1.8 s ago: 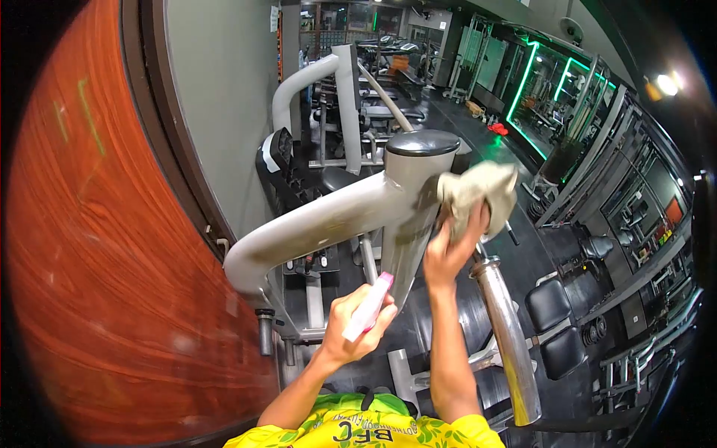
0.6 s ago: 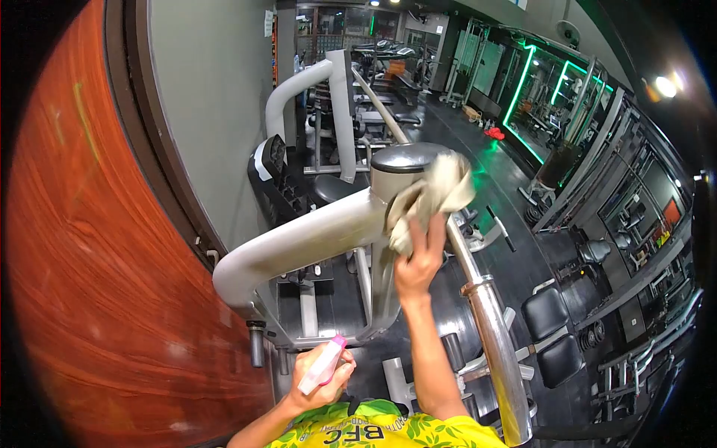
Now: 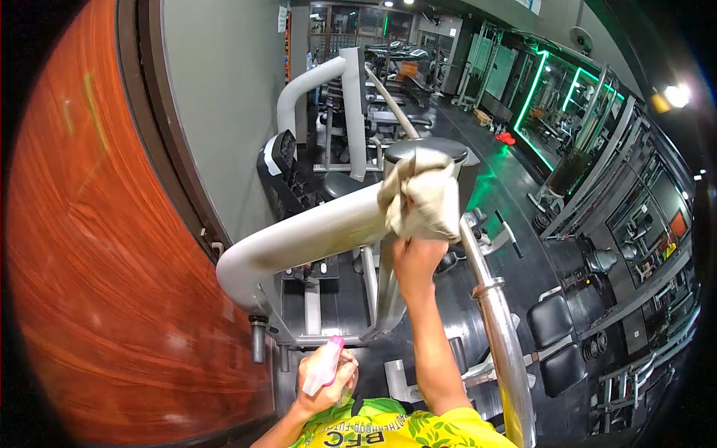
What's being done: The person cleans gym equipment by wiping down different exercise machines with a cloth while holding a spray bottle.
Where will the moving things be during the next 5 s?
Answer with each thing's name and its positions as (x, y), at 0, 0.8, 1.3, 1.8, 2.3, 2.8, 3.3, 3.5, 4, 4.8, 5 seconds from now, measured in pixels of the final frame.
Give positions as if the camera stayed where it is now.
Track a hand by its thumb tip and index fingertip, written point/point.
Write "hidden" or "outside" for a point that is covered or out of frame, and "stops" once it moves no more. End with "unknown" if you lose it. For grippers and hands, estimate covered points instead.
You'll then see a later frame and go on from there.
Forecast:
beige cleaning cloth: (421, 196) (368, 234) (480, 213) (432, 260) (471, 179) (431, 281) (479, 176) (439, 250) (439, 279) (487, 199) (427, 112)
pink-topped spray bottle: (326, 368) (323, 376) (328, 384) (336, 385) (332, 379) (333, 385) (328, 386) (327, 386) (330, 388) (330, 384) (325, 383)
left hand: (353, 365)/(352, 358) (350, 372)/(347, 365) (352, 378)/(350, 373) (361, 381)/(358, 375) (358, 374)/(355, 367) (357, 381)/(354, 374) (352, 380)/(349, 375) (349, 380)/(346, 374) (352, 384)/(350, 376) (355, 377)/(351, 371) (350, 377)/(346, 372)
right hand: (404, 229)/(407, 203) (387, 272)/(379, 254) (437, 231)/(466, 203) (415, 280)/(425, 256) (447, 229)/(460, 189) (418, 300)/(426, 274) (445, 218)/(466, 178) (422, 275)/(430, 242) (428, 297)/(441, 276) (454, 219)/(472, 189) (447, 151)/(441, 123)

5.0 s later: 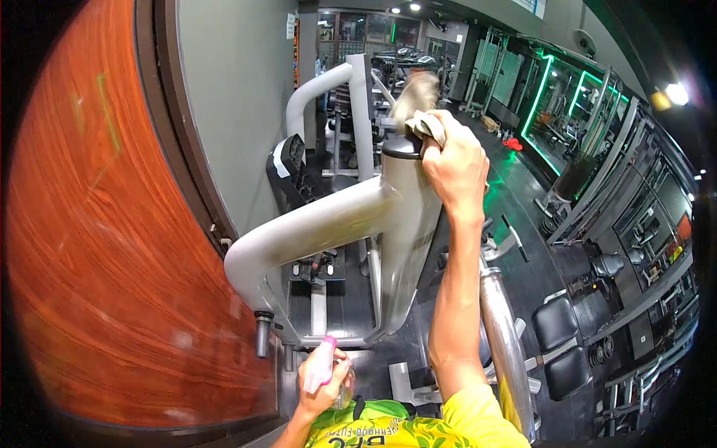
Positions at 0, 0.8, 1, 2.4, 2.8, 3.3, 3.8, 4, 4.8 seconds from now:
beige cleaning cloth: (419, 109) (472, 179) (439, 158) (436, 249) (436, 217) (455, 232) (424, 258) (434, 246) (434, 209)
right hand: (439, 144)/(432, 119) (481, 183)/(504, 164) (435, 174)/(464, 149) (423, 257)/(440, 244) (424, 234)/(443, 211) (425, 246)/(434, 231) (412, 270)/(427, 257) (422, 260)/(433, 242) (418, 225)/(424, 204)

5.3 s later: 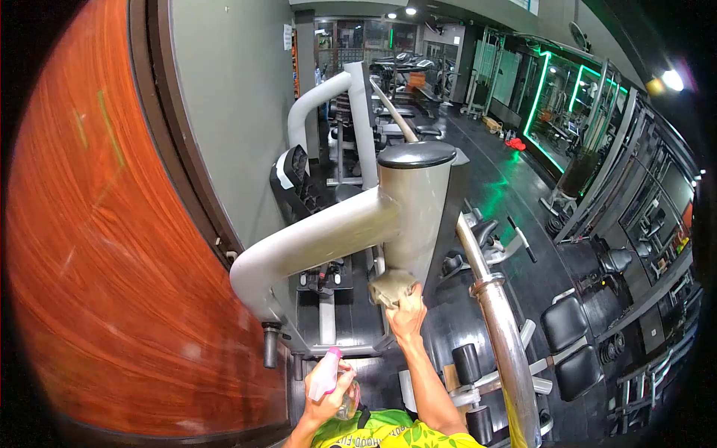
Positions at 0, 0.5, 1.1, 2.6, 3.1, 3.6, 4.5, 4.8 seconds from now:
beige cleaning cloth: (393, 287) (397, 294) (409, 279) (421, 271) (427, 250) (451, 217) (462, 170) (440, 239)
pink-topped spray bottle: (328, 379) (323, 384) (326, 380) (335, 385) (336, 386) (344, 382) (337, 379) (343, 375)
left hand: (350, 374)/(348, 369) (346, 379)/(342, 374) (350, 375)/(346, 371) (358, 379)/(355, 375) (359, 380)/(355, 375) (366, 381)/(363, 373) (360, 373)/(356, 368) (367, 370)/(363, 366)
right hand: (391, 304)/(396, 293) (397, 308)/(402, 300) (399, 285)/(408, 272) (412, 279)/(427, 262) (416, 260)/(433, 243) (437, 230)/(454, 211) (455, 181)/(470, 160) (434, 247)/(451, 234)

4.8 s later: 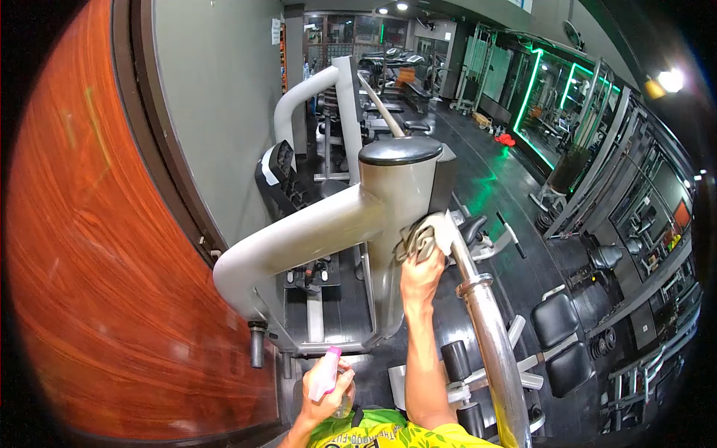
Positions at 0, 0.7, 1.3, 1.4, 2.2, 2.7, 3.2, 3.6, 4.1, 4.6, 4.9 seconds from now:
beige cleaning cloth: (426, 237) (401, 305) (407, 291) (405, 299) (395, 293) (379, 282) (375, 259) (392, 307) (414, 252) (398, 285) (385, 290)
pink-topped spray bottle: (327, 379) (327, 383) (317, 383) (319, 383) (308, 384) (306, 383) (305, 383) (302, 385) (312, 385) stops
left hand: (351, 373)/(347, 368) (349, 377)/(345, 373) (338, 378)/(334, 373) (342, 378)/(338, 374) (331, 379)/(327, 374) (328, 376)/(324, 370) (328, 375)/(323, 369) (322, 378)/(319, 373) (334, 380)/(330, 375) stops
right hand: (420, 246)/(438, 233) (397, 314)/(406, 301) (400, 305)/(410, 290) (400, 309)/(409, 301) (384, 301)/(396, 289) (372, 288)/(383, 280) (362, 262)/(376, 255) (385, 309)/(398, 303) (400, 264)/(414, 247) (390, 292)/(398, 281) (377, 296)/(380, 286)

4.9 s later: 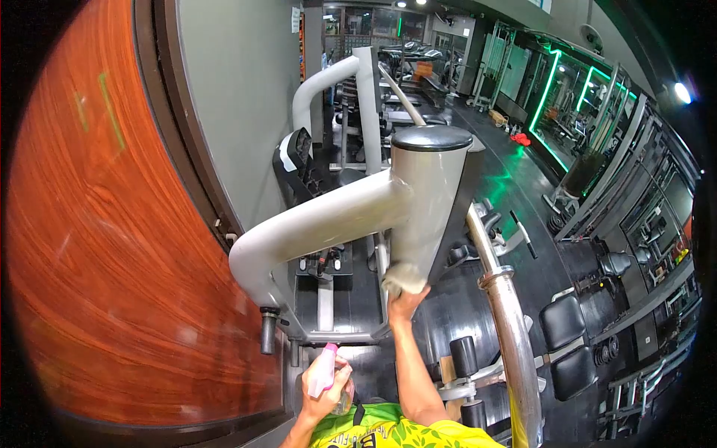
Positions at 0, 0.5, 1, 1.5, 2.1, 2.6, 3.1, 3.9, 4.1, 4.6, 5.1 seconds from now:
beige cleaning cloth: (403, 279) (403, 258) (407, 310) (422, 313) (410, 305) (411, 309) (399, 312) (383, 207) (418, 201) (409, 188) (378, 195)
pink-topped spray bottle: (326, 375) (319, 372) (312, 353) (320, 329) (264, 363) (276, 371) (292, 384) (296, 366) (294, 364) (280, 360) (267, 350)
left hand: (349, 370)/(344, 364) (341, 365)/(337, 359) (336, 347)/(333, 339) (346, 325)/(344, 324) (271, 346)/(270, 348) (277, 355)/(275, 357) (287, 366)/(282, 365) (306, 354)/(304, 356) (301, 352)/(302, 355) (288, 349)/(287, 349) (277, 337)/(275, 336)
right hand: (395, 285)/(398, 275) (394, 265)/(410, 259) (400, 316)/(409, 307) (410, 318)/(429, 301) (408, 319)/(414, 296) (406, 322)/(419, 302) (406, 313)/(399, 300) (378, 216)/(389, 201) (404, 204)/(431, 191) (391, 199)/(406, 181) (374, 208)/(383, 191)

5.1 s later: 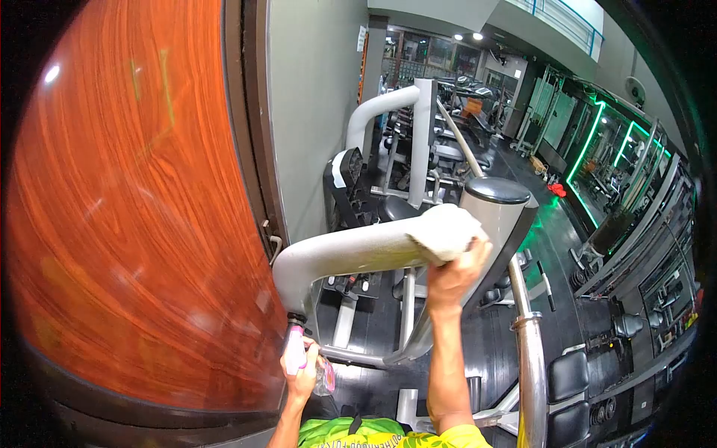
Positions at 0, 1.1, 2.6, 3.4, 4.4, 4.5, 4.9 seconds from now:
beige cleaning cloth: (445, 233) (413, 212) (414, 221) (402, 216) (452, 262) (450, 262) (459, 278)
pink-topped spray bottle: (301, 356) (289, 319) (288, 340) (293, 341) (297, 344) stops
left hand: (314, 345)/(312, 345) (306, 311)/(303, 308) (306, 336)/(303, 333) (312, 335)/(309, 332) (317, 345)/(315, 338) stops
right hand: (439, 244)/(450, 230) (430, 240)/(429, 211) (420, 253)/(423, 217) (423, 234)/(419, 212) (436, 264)/(450, 257) (436, 264)/(456, 258) (448, 276)/(461, 272)

